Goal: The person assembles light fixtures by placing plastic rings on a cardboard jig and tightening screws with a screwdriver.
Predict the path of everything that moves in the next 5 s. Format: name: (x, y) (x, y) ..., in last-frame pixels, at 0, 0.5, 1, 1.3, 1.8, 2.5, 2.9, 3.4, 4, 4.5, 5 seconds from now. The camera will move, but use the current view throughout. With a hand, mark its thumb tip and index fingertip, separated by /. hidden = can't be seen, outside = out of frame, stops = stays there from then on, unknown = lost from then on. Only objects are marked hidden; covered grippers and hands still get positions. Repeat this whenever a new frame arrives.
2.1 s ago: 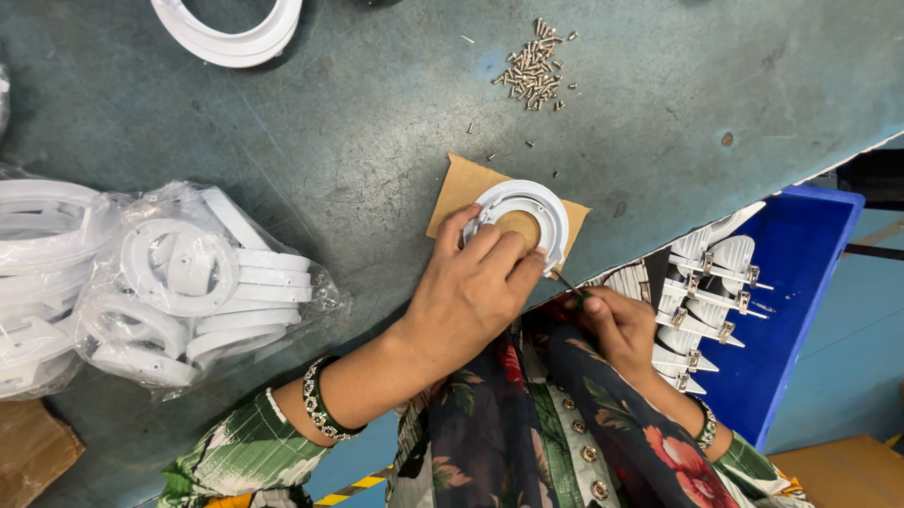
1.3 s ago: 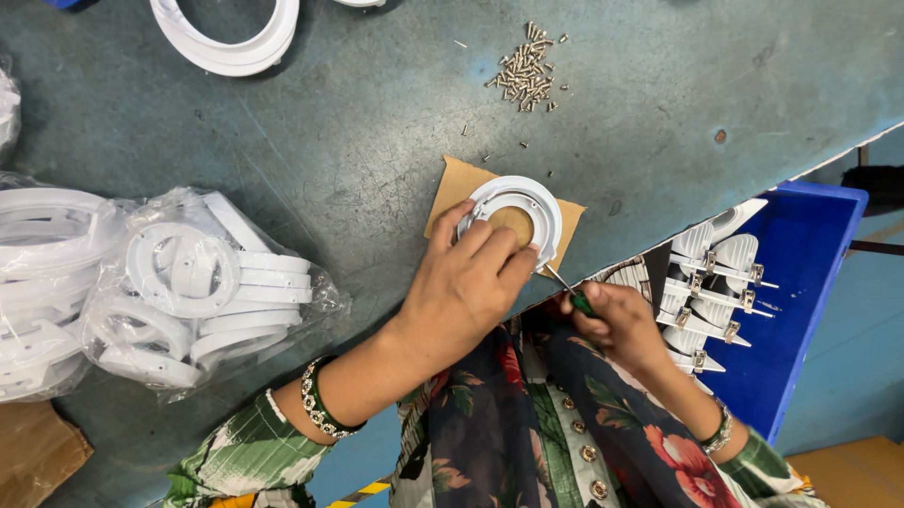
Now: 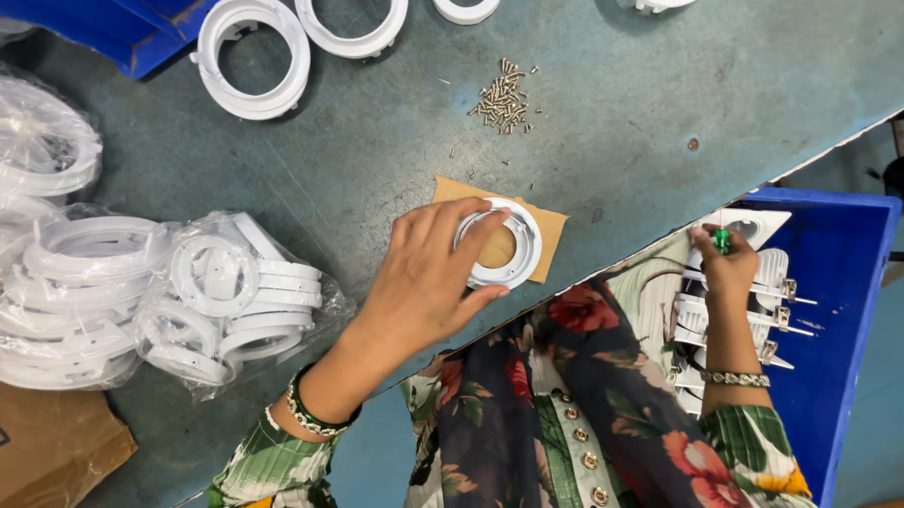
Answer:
green-handled screwdriver: (722, 241) (814, 256) (607, 261) (598, 262) (596, 263) (608, 258) (619, 273) (589, 286) (579, 286) stops
white plastic ring fixture: (496, 244) (493, 245) (493, 245) (493, 245) (493, 245) (492, 244) (486, 234) (479, 218) (484, 224) stops
small metal screw: hidden hidden (523, 206) (533, 216) (534, 218) (550, 216) (563, 235) (534, 252) (524, 250) stops
left hand: (505, 293)/(500, 213) (449, 148)/(432, 136) (512, 200)/(530, 194) (519, 212)/(536, 205) (525, 218)/(537, 210) (530, 260)/(507, 180) (482, 270)/(524, 210) (508, 270)/(503, 237) (505, 270)/(510, 240) stops
right hand: (693, 223)/(701, 222) (844, 262)/(793, 247) (591, 267)/(613, 242) (580, 264)/(601, 242) (580, 263)/(602, 242) (588, 264)/(612, 243) (605, 279)/(620, 259) (578, 291)/(593, 273) (569, 292)/(584, 273) stops

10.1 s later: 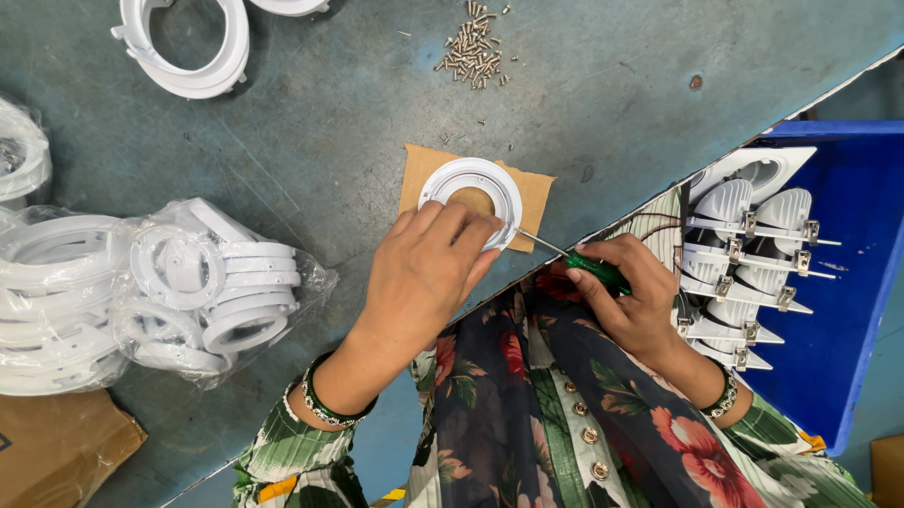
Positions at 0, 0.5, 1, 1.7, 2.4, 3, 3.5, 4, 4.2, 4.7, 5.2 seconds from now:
green-handled screwdriver: (581, 264) (581, 265) (583, 260) (588, 263) (598, 277) (598, 273) (603, 282) (597, 286) (598, 276) (583, 287) (590, 277)
white plastic ring fixture: (469, 209) (471, 208) (473, 209) (482, 219) stops
small metal screw: (518, 230) (519, 234) (522, 233) (542, 246) (548, 253) (550, 258) (559, 258) (561, 260) (556, 256) stops
left hand: (496, 258)/(499, 224) (496, 258)/(499, 224) (499, 260)/(502, 226) (508, 267)/(509, 241) (504, 261)/(504, 239) (498, 266)/(505, 239) (494, 264)/(504, 237) (493, 263)/(503, 238) (499, 263)/(506, 239) (506, 272)/(509, 243) (504, 275)/(509, 244)
right hand: (572, 270)/(586, 250) (572, 271)/(585, 250) (578, 268)/(589, 247) (595, 267)/(597, 259) (584, 287)/(606, 266) (584, 278)/(601, 267) (598, 286)/(600, 278) (605, 266)/(591, 299) (593, 283)/(598, 271) (595, 270)/(575, 292) (602, 266)/(593, 278)

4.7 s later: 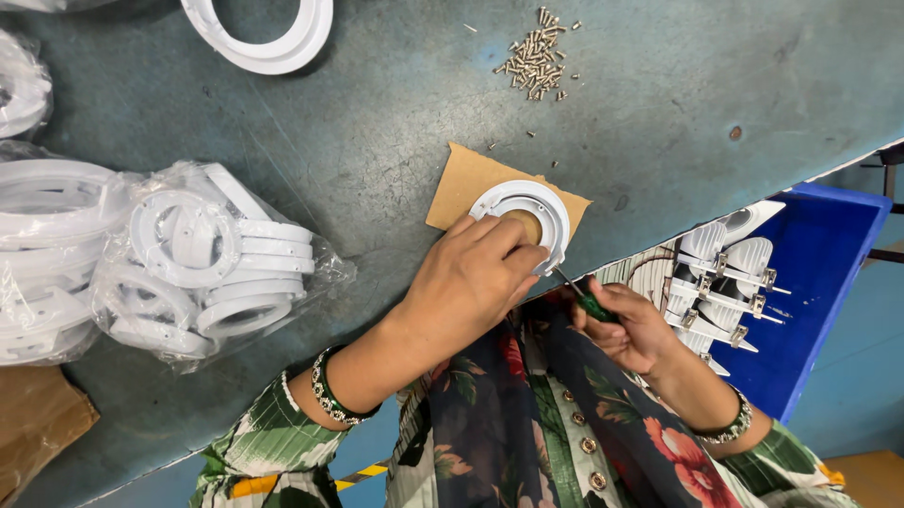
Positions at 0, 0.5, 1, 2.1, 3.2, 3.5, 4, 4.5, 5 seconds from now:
green-handled screwdriver: (588, 302) (590, 292) (609, 287) (592, 291) (589, 307) (592, 299) (581, 306) (588, 297) (581, 295)
left hand: (533, 283)/(543, 255) (530, 286)/(542, 255) (532, 282)/(541, 257) (527, 276)/(537, 256) (520, 274)/(535, 256) (524, 283)/(534, 261) (519, 280)/(532, 262) (511, 281)/(536, 262) (509, 278)/(533, 253)
right hand: (603, 287)/(578, 306) (605, 284)/(590, 293) (597, 292)/(614, 278) (607, 292)/(600, 293) (593, 299)/(578, 320) (598, 302)/(601, 288) (587, 300)/(573, 319) (595, 306)/(586, 304) (597, 294)/(575, 309)

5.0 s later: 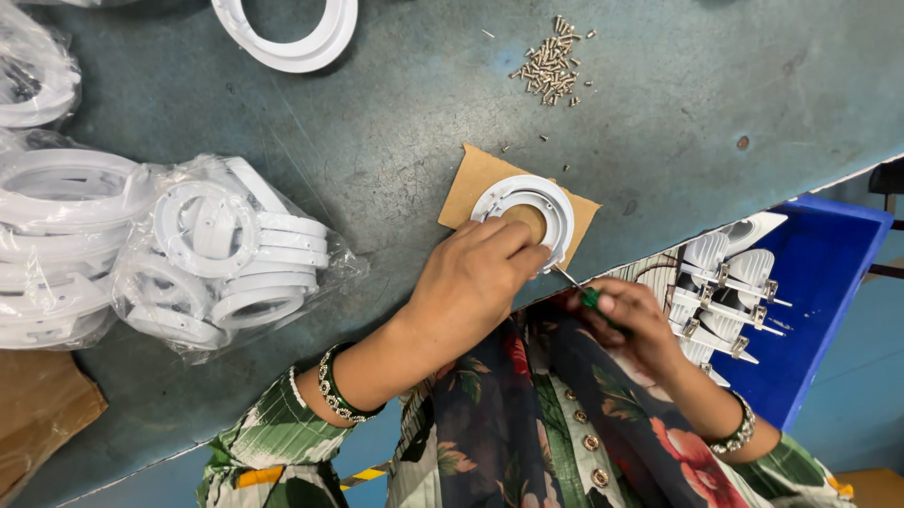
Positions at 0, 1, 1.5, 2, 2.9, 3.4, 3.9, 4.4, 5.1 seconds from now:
green-handled screwdriver: (588, 296) (588, 302) (593, 298) (590, 306) (587, 307) (600, 295) (586, 309) (606, 295) (593, 302)
right hand: (604, 295)/(581, 310) (605, 284)/(586, 316) (598, 307)/(591, 297) (611, 300)/(583, 316) (601, 291)/(581, 320) (593, 301)/(601, 291) (597, 292)/(603, 333) (597, 299)/(614, 287) (608, 287)/(587, 317)

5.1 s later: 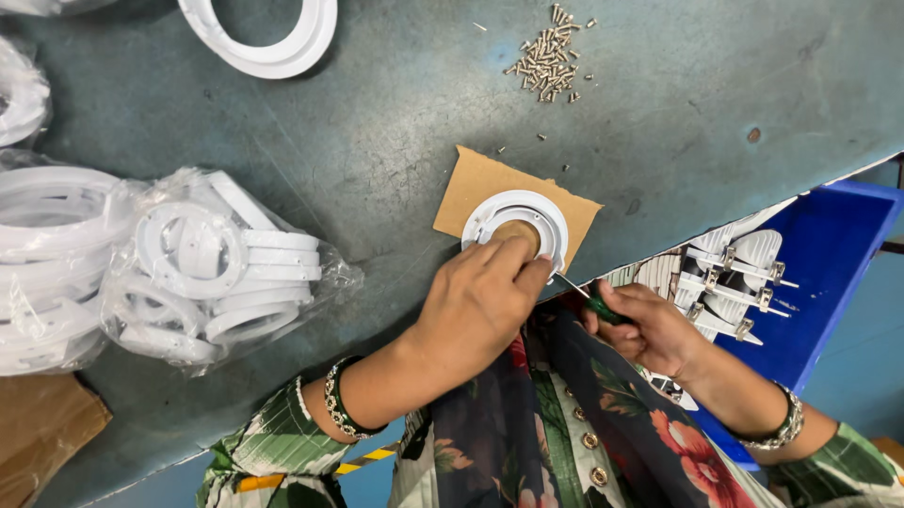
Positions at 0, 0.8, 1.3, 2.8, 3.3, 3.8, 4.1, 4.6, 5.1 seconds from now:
white plastic ring fixture: (516, 241) (516, 238) (509, 244) (496, 270) (518, 248) (528, 238) stops
left hand: (530, 284)/(543, 263) (529, 287)/(542, 262) (534, 292)/(538, 270) (478, 288)/(500, 241) (535, 308)/(566, 222) (556, 294)/(576, 228) (554, 295)/(573, 230) (551, 292)/(574, 225) (555, 299)/(575, 233)
right hand: (611, 288)/(590, 319) (613, 293)/(595, 318) (600, 310)/(598, 292) (612, 300)/(577, 315) (604, 314)/(592, 294) (591, 310)/(590, 296) (593, 309)/(593, 295) (590, 305)/(602, 287) (611, 300)/(603, 282)

